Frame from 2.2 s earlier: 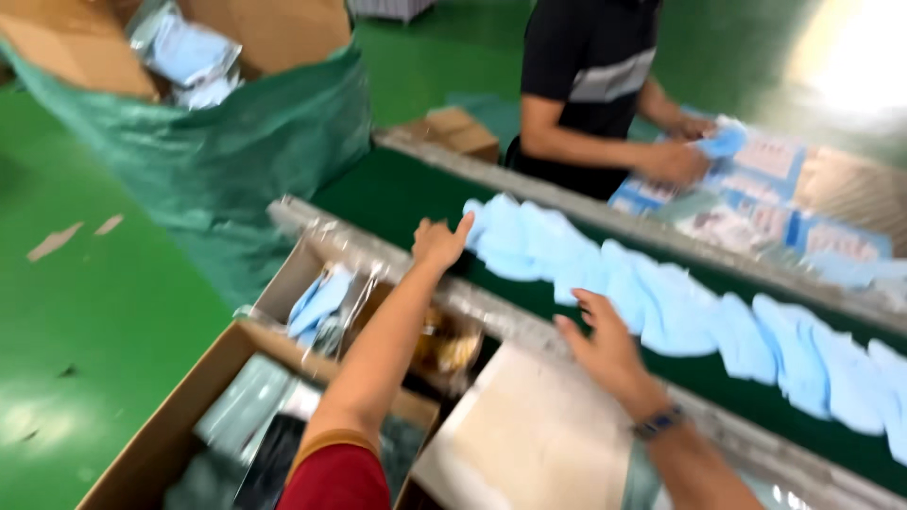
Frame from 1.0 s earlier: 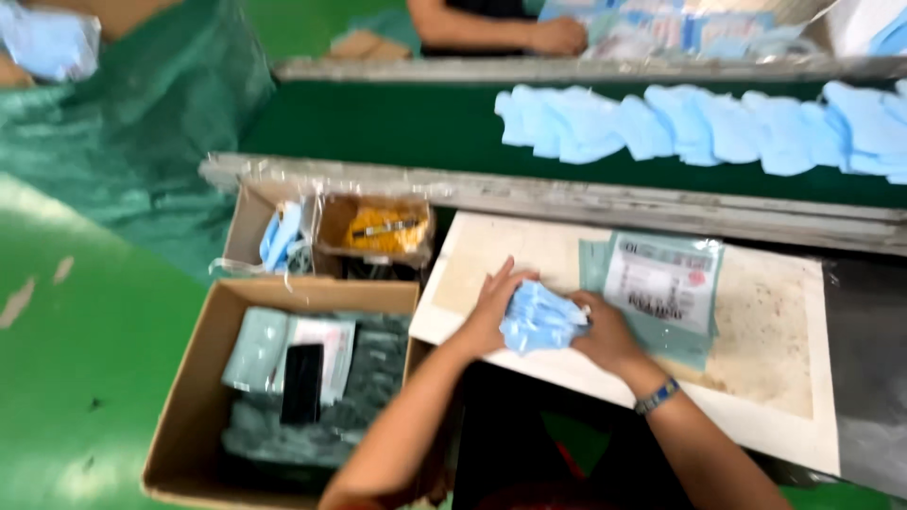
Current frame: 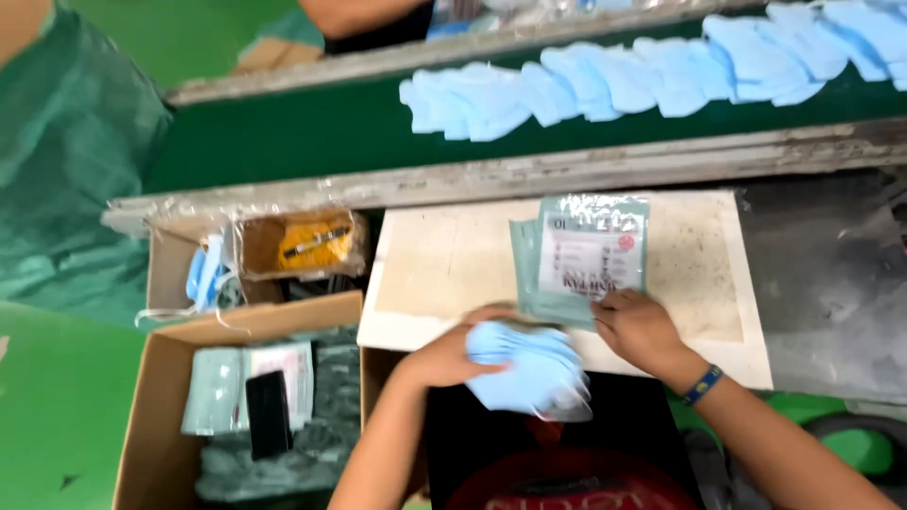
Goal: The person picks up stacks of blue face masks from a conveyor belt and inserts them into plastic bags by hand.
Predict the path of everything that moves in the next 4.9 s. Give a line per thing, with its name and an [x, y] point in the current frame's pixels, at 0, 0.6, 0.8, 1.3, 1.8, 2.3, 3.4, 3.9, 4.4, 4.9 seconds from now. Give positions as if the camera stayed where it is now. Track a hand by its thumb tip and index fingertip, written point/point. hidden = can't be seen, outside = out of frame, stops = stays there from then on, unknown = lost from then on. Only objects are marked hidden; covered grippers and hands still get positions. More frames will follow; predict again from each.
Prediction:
stack of blue face masks: [527, 368] [594, 404] [589, 396] [572, 359] [545, 303] [537, 334] [548, 318] [548, 271] [632, 424] [580, 385]
printed plastic mask bag: [591, 255] [559, 265] [571, 247] [573, 266] [646, 240] [604, 288] [565, 275] [570, 264] [609, 414] [573, 375]
left hand: [509, 357]/[502, 303] [571, 399]/[587, 377] [561, 399]/[573, 379] [550, 362]/[559, 342] [549, 299]/[547, 292] [540, 326]/[538, 321] [536, 306]/[536, 299] [547, 304]/[554, 289] [606, 418]/[620, 406] [561, 358]/[549, 331]
right hand: [598, 311]/[594, 297] [592, 314]/[589, 300] [592, 293]/[595, 291] [584, 288]/[571, 287] [565, 301]/[560, 272] [568, 311]/[560, 287] [575, 283]/[560, 276] [548, 324]/[538, 287] [599, 384]/[582, 350] [591, 352]/[586, 338]

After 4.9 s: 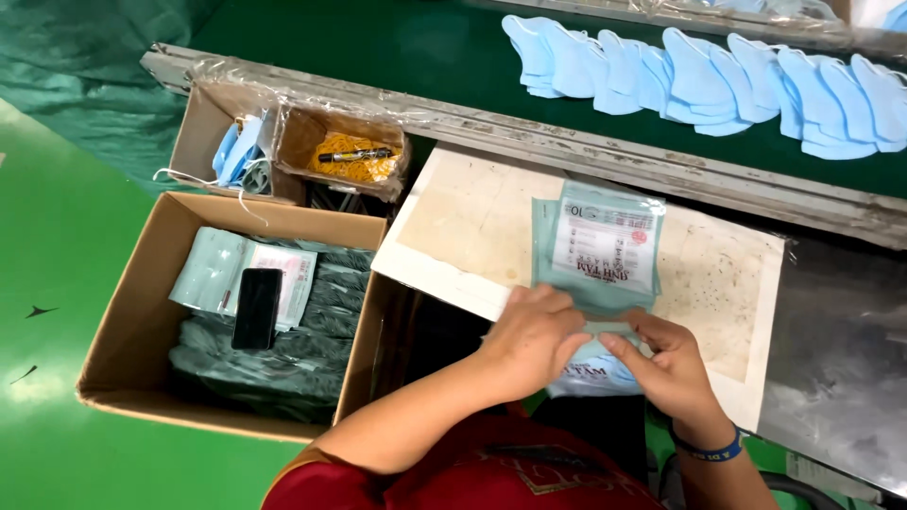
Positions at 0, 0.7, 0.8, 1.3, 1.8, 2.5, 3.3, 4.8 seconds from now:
stack of blue face masks: [595, 373] [616, 366] [628, 369] outside outside outside hidden hidden
printed plastic mask bag: [595, 361] [617, 354] [632, 355] outside outside outside hidden hidden
stack of blue face masks: [567, 64] [567, 64] [567, 64] [567, 64] [567, 64] [468, 23] [489, 242] [515, 282]
left hand: [587, 342]/[582, 312] [593, 336]/[576, 324] [605, 342]/[594, 320] outside [488, 75]/[453, 75] [462, 65]/[421, 30] [489, 283]/[477, 205] [485, 325]/[493, 268]
right hand: [609, 344]/[607, 329] [673, 332]/[672, 321] [691, 327]/[687, 313] [734, 280]/[726, 272] [585, 119]/[597, 98] [505, 145]/[529, 107] [502, 284]/[507, 250] [519, 311]/[513, 277]

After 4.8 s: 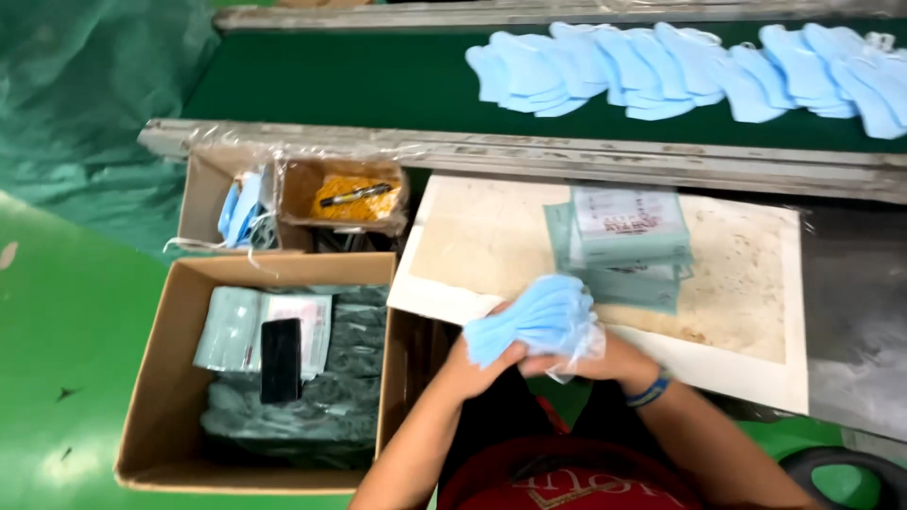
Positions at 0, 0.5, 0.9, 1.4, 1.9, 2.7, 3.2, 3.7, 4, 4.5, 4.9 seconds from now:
stack of blue face masks: [536, 323] [613, 379] [616, 367] [613, 330] [576, 312] [644, 410] [658, 412] [658, 394] [670, 387] [493, 212] outside
printed plastic mask bag: [628, 227] [635, 239] [637, 241] [672, 252] [720, 268] [638, 410] [660, 403] [663, 385] [674, 377] [492, 194] outside
left hand: [511, 365]/[510, 304] [582, 362]/[597, 295] [603, 364]/[605, 324] [585, 323]/[591, 294] [575, 288]/[569, 276] [620, 393]/[624, 378] [598, 339]/[591, 318] [622, 348]/[612, 329] [621, 345]/[617, 334] [431, 184]/[434, 172] [358, 105]/[334, 99]
right hand: [543, 343]/[531, 309] [627, 283]/[624, 279] [625, 294]/[626, 288] [628, 261]/[616, 255] [608, 273]/[605, 251] [609, 366]/[598, 309] [620, 335]/[615, 331] [648, 341]/[638, 330] [660, 342]/[650, 328] [678, 270]/[673, 224] [495, 168]/[494, 139]

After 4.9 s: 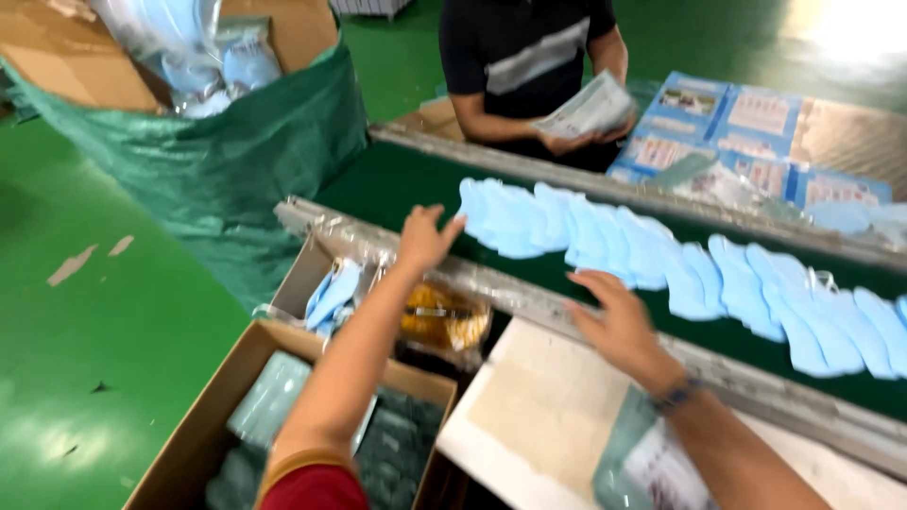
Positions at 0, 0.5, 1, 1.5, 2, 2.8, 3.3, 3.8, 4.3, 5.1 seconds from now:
stack of blue face masks: [510, 220] [541, 217] [550, 411] [540, 448] outside outside outside outside outside outside
printed plastic mask bag: [659, 465] [659, 465] [659, 465] [659, 465] [659, 465] [668, 457] [666, 456] [709, 507] outside outside
left hand: [458, 216]/[439, 204] [547, 229]/[509, 200] [528, 422]/[536, 355] [524, 453]/[526, 411] [513, 503]/[515, 452] outside outside outside/[593, 487] [609, 497]/[614, 479] [588, 504]/[604, 482]
right hand: [570, 306]/[574, 279] [528, 276]/[536, 246] [566, 445]/[565, 389] [539, 472]/[551, 430] [596, 509]/[596, 481] [651, 495]/[652, 488] [647, 493]/[639, 467] [652, 504]/[639, 483] [622, 495]/[635, 452] [655, 500]/[642, 485]

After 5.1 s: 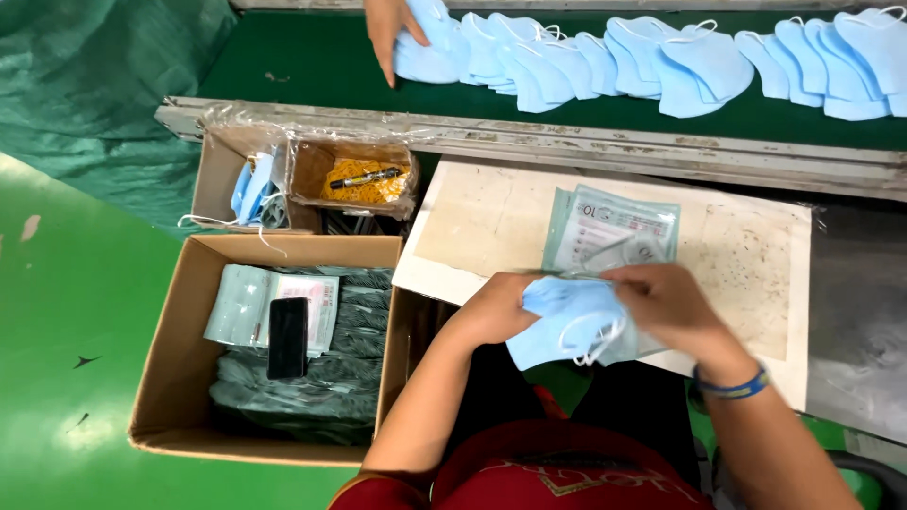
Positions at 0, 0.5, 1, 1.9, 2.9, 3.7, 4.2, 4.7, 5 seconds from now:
stack of blue face masks: [570, 320] [590, 295] [602, 377] [624, 353] [646, 370] [490, 304] outside stops
printed plastic mask bag: [624, 290] [598, 296] [596, 373] [620, 350] [644, 357] [518, 285] outside stops
stack of blue face masks: hidden [522, 64] [522, 64] [522, 64] [522, 64] [522, 64] [522, 64] [372, 49] [477, 166]
left hand: [556, 310]/[567, 289] [559, 311]/[579, 309] [579, 420]/[596, 405] [603, 367]/[592, 337] [606, 353]/[598, 343] [519, 217]/[521, 212] [342, 72]/[321, 78] [408, 77]/[373, 56] [471, 168]/[445, 120]
right hand: [614, 290]/[602, 284] [553, 347]/[546, 303] [607, 378]/[596, 364] [633, 359]/[630, 352] [664, 352]/[658, 337] [617, 208]/[617, 199] [427, 125]/[436, 86] [450, 109]/[464, 69] [517, 158]/[513, 139]

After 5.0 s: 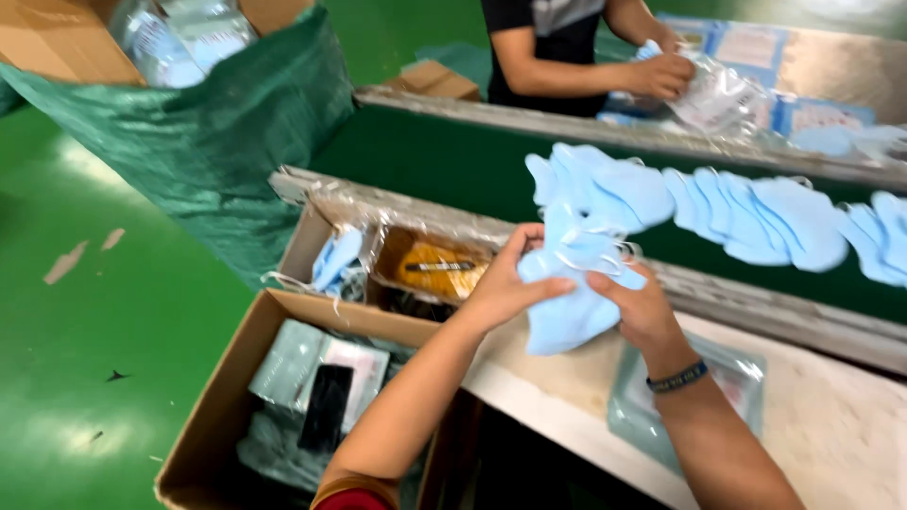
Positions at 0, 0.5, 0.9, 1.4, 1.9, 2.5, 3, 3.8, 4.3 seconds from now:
stack of blue face masks: [574, 288] [569, 374] [567, 357] [557, 397] [613, 373] [525, 428] outside [632, 464] [638, 376]
printed plastic mask bag: [694, 397] [694, 397] [694, 397] [694, 397] [694, 397] [694, 397] [688, 380] [701, 381] [721, 417]
left hand: [564, 285]/[545, 235] [554, 386]/[550, 331] [555, 393]/[533, 314] [550, 405]/[544, 348] [582, 431]/[571, 348] [513, 423]/[515, 391] outside/[613, 499] [605, 473]/[617, 439] [623, 405]/[624, 390]
right hand: [600, 277]/[596, 257] [572, 398]/[572, 352] [574, 392]/[577, 358] [567, 410]/[575, 368] [580, 418]/[578, 388] [640, 441]/[633, 434] [665, 434]/[663, 421] [668, 398]/[652, 390] [616, 423]/[634, 376]

